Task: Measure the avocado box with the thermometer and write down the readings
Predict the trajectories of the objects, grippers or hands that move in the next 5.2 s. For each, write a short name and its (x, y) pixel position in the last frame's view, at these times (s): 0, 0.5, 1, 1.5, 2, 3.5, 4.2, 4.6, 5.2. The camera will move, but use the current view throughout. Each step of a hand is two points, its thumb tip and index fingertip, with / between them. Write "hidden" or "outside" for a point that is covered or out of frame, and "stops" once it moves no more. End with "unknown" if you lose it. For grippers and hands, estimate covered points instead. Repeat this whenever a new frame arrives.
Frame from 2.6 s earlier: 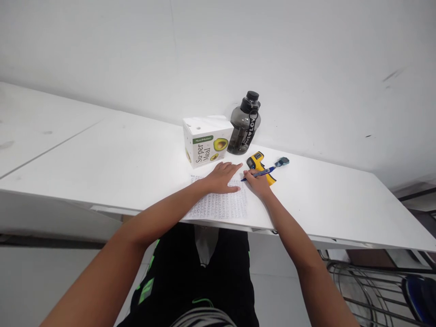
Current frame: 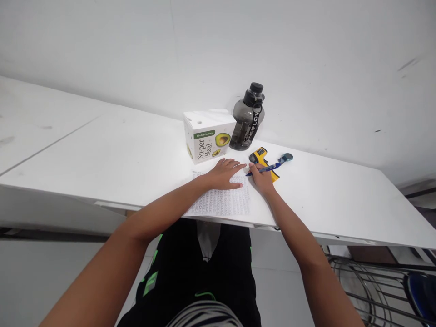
blue ballpoint pen: (263, 170) (264, 174) (235, 183) stops
yellow infrared thermometer: (263, 163) (263, 163) (263, 163) (261, 160) (247, 165) (242, 163) (259, 156) (271, 153) (269, 153)
white avocado Super Meal box: (209, 135) (209, 135) (209, 135) (207, 133) (213, 134) (224, 142) (219, 140) stops
left hand: (243, 186)/(245, 165) (242, 178)/(246, 165) (233, 161)/(228, 164) (209, 133)/(180, 116) (209, 134)/(187, 116) (217, 141)/(202, 123) (213, 138)/(194, 121) stops
right hand: (250, 162)/(250, 174) (248, 164)/(247, 168) (244, 173)/(236, 167) (259, 164)/(266, 165) (247, 175)/(250, 162) (243, 179)/(243, 162) (252, 169)/(258, 155) (261, 160)/(262, 162) (259, 159)/(261, 161)

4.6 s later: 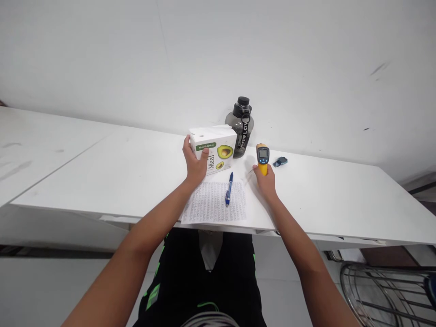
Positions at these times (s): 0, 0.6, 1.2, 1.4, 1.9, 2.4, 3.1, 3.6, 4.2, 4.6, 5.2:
blue ballpoint pen: (229, 189) (229, 189) (229, 189) (229, 189) (229, 189) (229, 189) (229, 189) (230, 189) (237, 188) (239, 190) (239, 169)
yellow infrared thermometer: (262, 158) (260, 159) (260, 159) (257, 161) (257, 164) (257, 165) (257, 165) (261, 166) stops
white avocado Super Meal box: (213, 149) (214, 149) (204, 145) stops
left hand: (208, 150)/(189, 135) (208, 150)/(189, 135) (203, 145)/(179, 134) (205, 147)/(180, 134) (206, 147)/(181, 134) (206, 147)/(181, 134) (206, 147)/(181, 134) (204, 146)/(181, 133) (204, 148)/(181, 133) (212, 157)/(196, 141) (236, 186)/(238, 181)
right hand: (254, 165)/(257, 168) (253, 165)/(255, 167) (256, 168)/(264, 160) (255, 171)/(262, 160) (254, 172)/(261, 163) (254, 172)/(261, 164) (255, 172)/(261, 165) (245, 183)/(231, 180) (248, 183)/(236, 180) (247, 182)/(238, 181) (252, 175)/(249, 174)

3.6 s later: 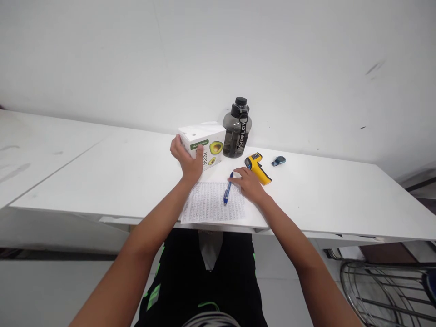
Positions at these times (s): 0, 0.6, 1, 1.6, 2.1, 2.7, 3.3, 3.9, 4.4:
blue ballpoint pen: (228, 188) (235, 188) (237, 189) (237, 169) (269, 163) (258, 175) stops
left hand: (203, 146)/(179, 133) (202, 148)/(179, 133) (210, 157)/(194, 142) (235, 186)/(237, 180) (238, 190)/(241, 180) stops
right hand: (244, 182)/(230, 180) (246, 182)/(234, 180) (245, 182)/(237, 180) (250, 175)/(248, 173) (253, 166)/(260, 165) (243, 171)/(247, 181) (243, 173)/(249, 182) (244, 173)/(249, 181) (244, 172)/(252, 180)

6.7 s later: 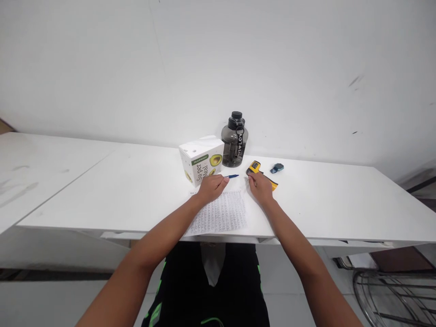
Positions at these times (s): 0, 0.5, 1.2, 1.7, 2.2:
blue ballpoint pen: (229, 177) (218, 178) stops
yellow infrared thermometer: (258, 172) (257, 174) (239, 174) (223, 172) (216, 170)
left hand: (227, 179)/(220, 189) (216, 173)/(209, 166) (196, 158)/(182, 147) (194, 156)/(187, 146) unknown
right hand: (250, 177)/(247, 174) (253, 180)/(263, 176) (242, 185)/(241, 172) (230, 184)/(228, 171) (223, 183)/(222, 170)

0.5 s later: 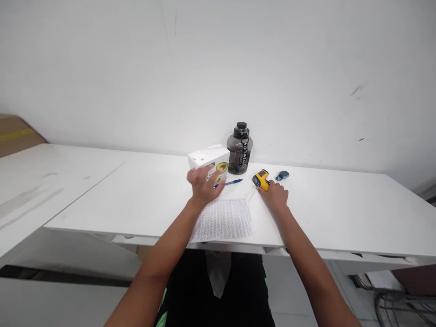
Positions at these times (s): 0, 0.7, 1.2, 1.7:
yellow infrared thermometer: (262, 181) (244, 181) (229, 179) (222, 177)
left hand: (222, 180)/(216, 173) (203, 166)/(190, 156) (201, 164)/(195, 155) unknown
right hand: (258, 187)/(269, 183) (247, 192)/(246, 179) (235, 191)/(234, 178) (228, 190)/(227, 177)

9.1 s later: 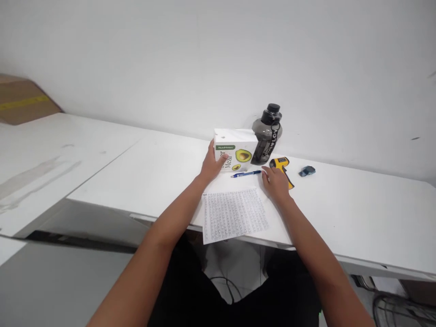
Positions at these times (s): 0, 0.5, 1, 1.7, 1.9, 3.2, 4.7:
blue ballpoint pen: (247, 174) (251, 170) (249, 178) (273, 188) (272, 188) (261, 189) (257, 188)
right hand: (264, 171)/(264, 166) (257, 174)/(258, 171) (247, 179)/(247, 182) (255, 175)/(254, 179) (252, 179)/(248, 184) (242, 185)/(246, 194) (238, 187)/(244, 196)

